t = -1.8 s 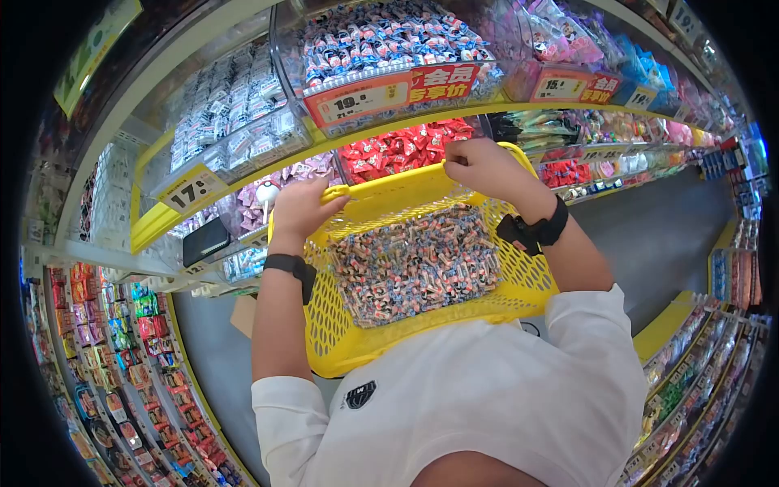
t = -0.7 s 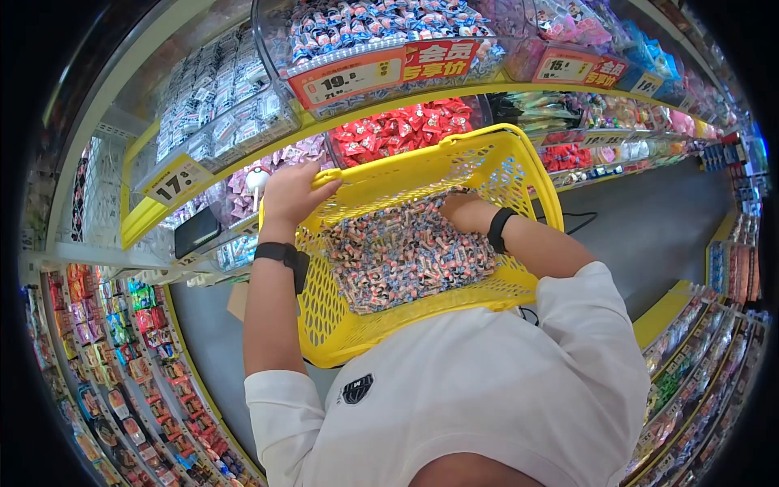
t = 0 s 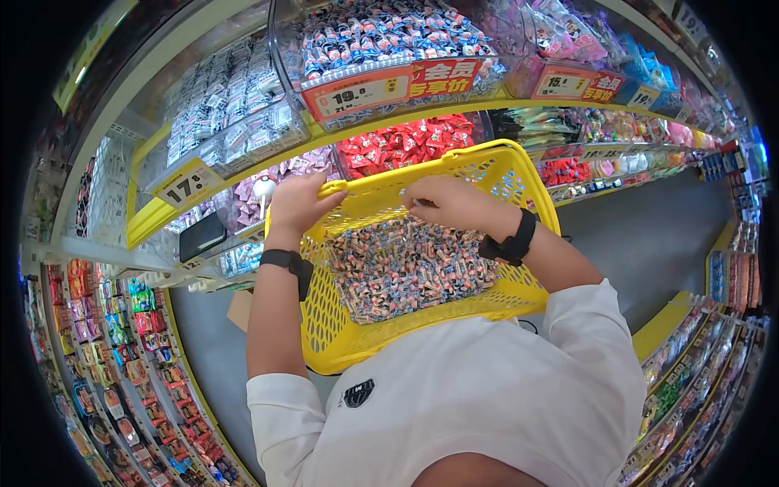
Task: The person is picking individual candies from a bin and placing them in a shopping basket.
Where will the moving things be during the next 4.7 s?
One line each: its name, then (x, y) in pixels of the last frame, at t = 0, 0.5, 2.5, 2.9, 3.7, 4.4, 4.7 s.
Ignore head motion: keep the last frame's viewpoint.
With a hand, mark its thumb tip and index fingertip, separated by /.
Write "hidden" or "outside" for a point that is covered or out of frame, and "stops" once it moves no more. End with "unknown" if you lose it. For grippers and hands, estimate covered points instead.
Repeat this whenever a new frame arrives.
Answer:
small blue and pink wrapped candy: (415, 203) (419, 93) hidden hidden hidden hidden hidden
right hand: (413, 211)/(409, 204) (419, 102)/(408, 95) outside (427, 52)/(437, 51) (442, 251)/(441, 248) (437, 251)/(437, 248) (425, 237)/(420, 234)

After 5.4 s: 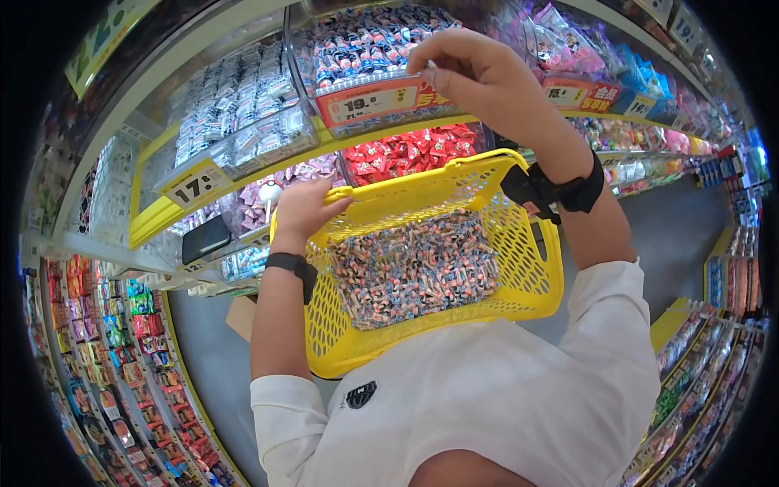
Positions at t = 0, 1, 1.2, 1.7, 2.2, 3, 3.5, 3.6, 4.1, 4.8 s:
small blue and pink wrapped candy: hidden hidden hidden hidden hidden hidden hidden hidden (432, 249) (420, 232)
right hand: (427, 80)/(417, 73) outside outside outside/(347, 1) (387, 7)/(393, 7) (438, 222)/(439, 221) (439, 248)/(437, 244) (441, 254)/(434, 245) (438, 255)/(432, 246) (425, 239)/(421, 235)

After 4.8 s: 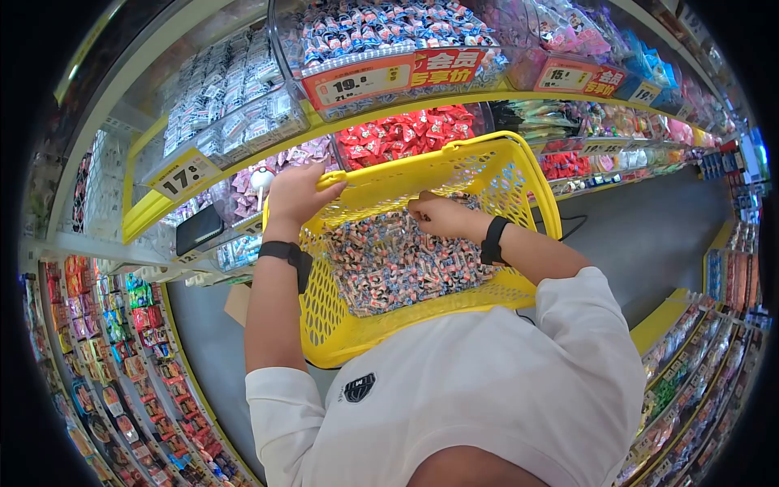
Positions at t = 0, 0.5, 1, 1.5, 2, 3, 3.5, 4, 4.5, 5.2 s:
small blue and pink wrapped candy: (417, 217) (396, 176) (385, 58) outside outside hidden hidden hidden hidden hidden
right hand: (422, 224)/(419, 220) (402, 193)/(392, 187) (378, 51)/(364, 47) outside outside outside outside (418, 155)/(423, 152) (419, 226)/(421, 224) (424, 238)/(424, 237)

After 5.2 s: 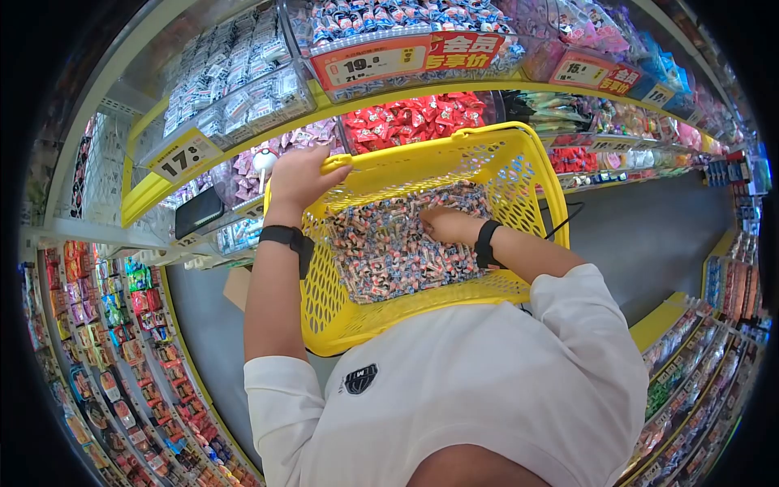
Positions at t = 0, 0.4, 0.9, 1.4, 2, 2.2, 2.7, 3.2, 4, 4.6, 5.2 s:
small blue and pink wrapped candy: hidden (418, 223) (413, 212) (402, 181) (400, 3) outside outside hidden hidden hidden hidden
right hand: (428, 226)/(428, 224) (428, 227)/(430, 226) (418, 210)/(415, 209) (405, 173)/(396, 169) outside outside outside outside outside outside (413, 168)/(415, 165)

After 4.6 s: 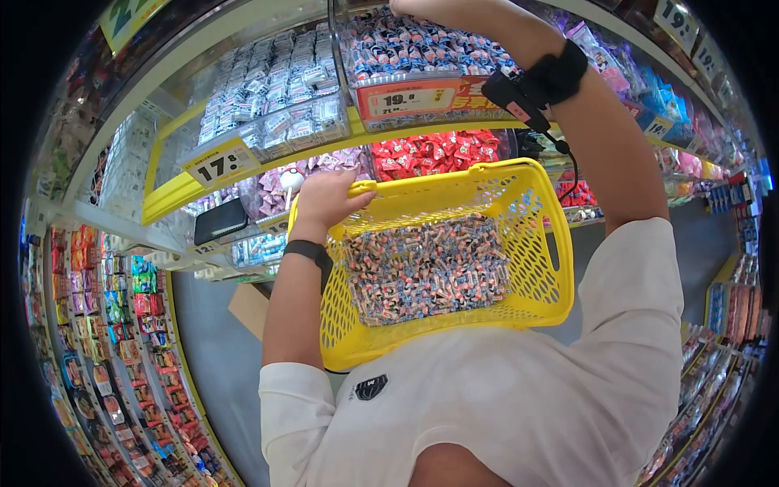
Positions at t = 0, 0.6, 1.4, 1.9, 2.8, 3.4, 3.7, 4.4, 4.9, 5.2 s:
small blue and pink wrapped candy: hidden hidden hidden (413, 240) (431, 45) (392, 6) hidden hidden hidden hidden
right hand: (407, 0)/(410, 3) (435, 197)/(437, 194) (444, 244)/(432, 237) (421, 242)/(413, 239) (426, 32)/(415, 32) (393, 4)/(391, 9) (368, 11)/(371, 15) (377, 8)/(384, 9) (443, 44)/(448, 43) (441, 161)/(446, 159)

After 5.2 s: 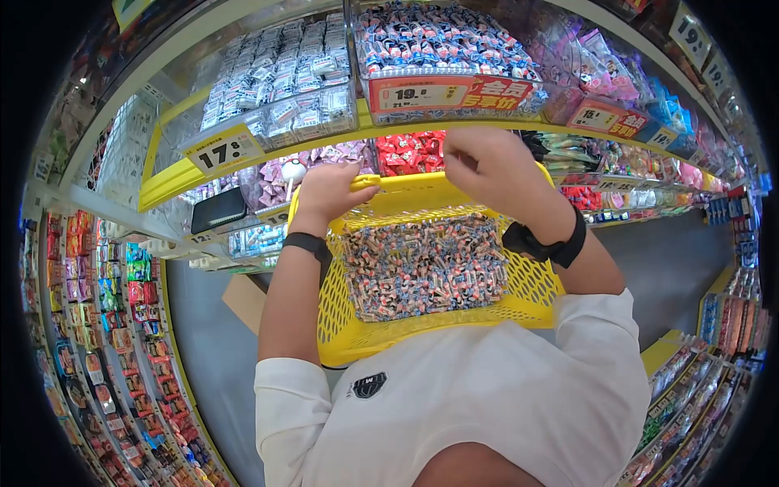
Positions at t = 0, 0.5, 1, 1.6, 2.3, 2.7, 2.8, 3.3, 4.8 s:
small blue and pink wrapped candy: hidden hidden hidden (424, 251) (424, 213) (462, 136) (473, 102) (448, 13) hidden
right hand: (450, 159)/(455, 157) (434, 242)/(433, 239) (438, 258)/(429, 247) (425, 253)/(421, 245) (429, 214)/(418, 206) (466, 139)/(451, 124) (474, 102)/(458, 85) (446, 4)/(439, 4) outside

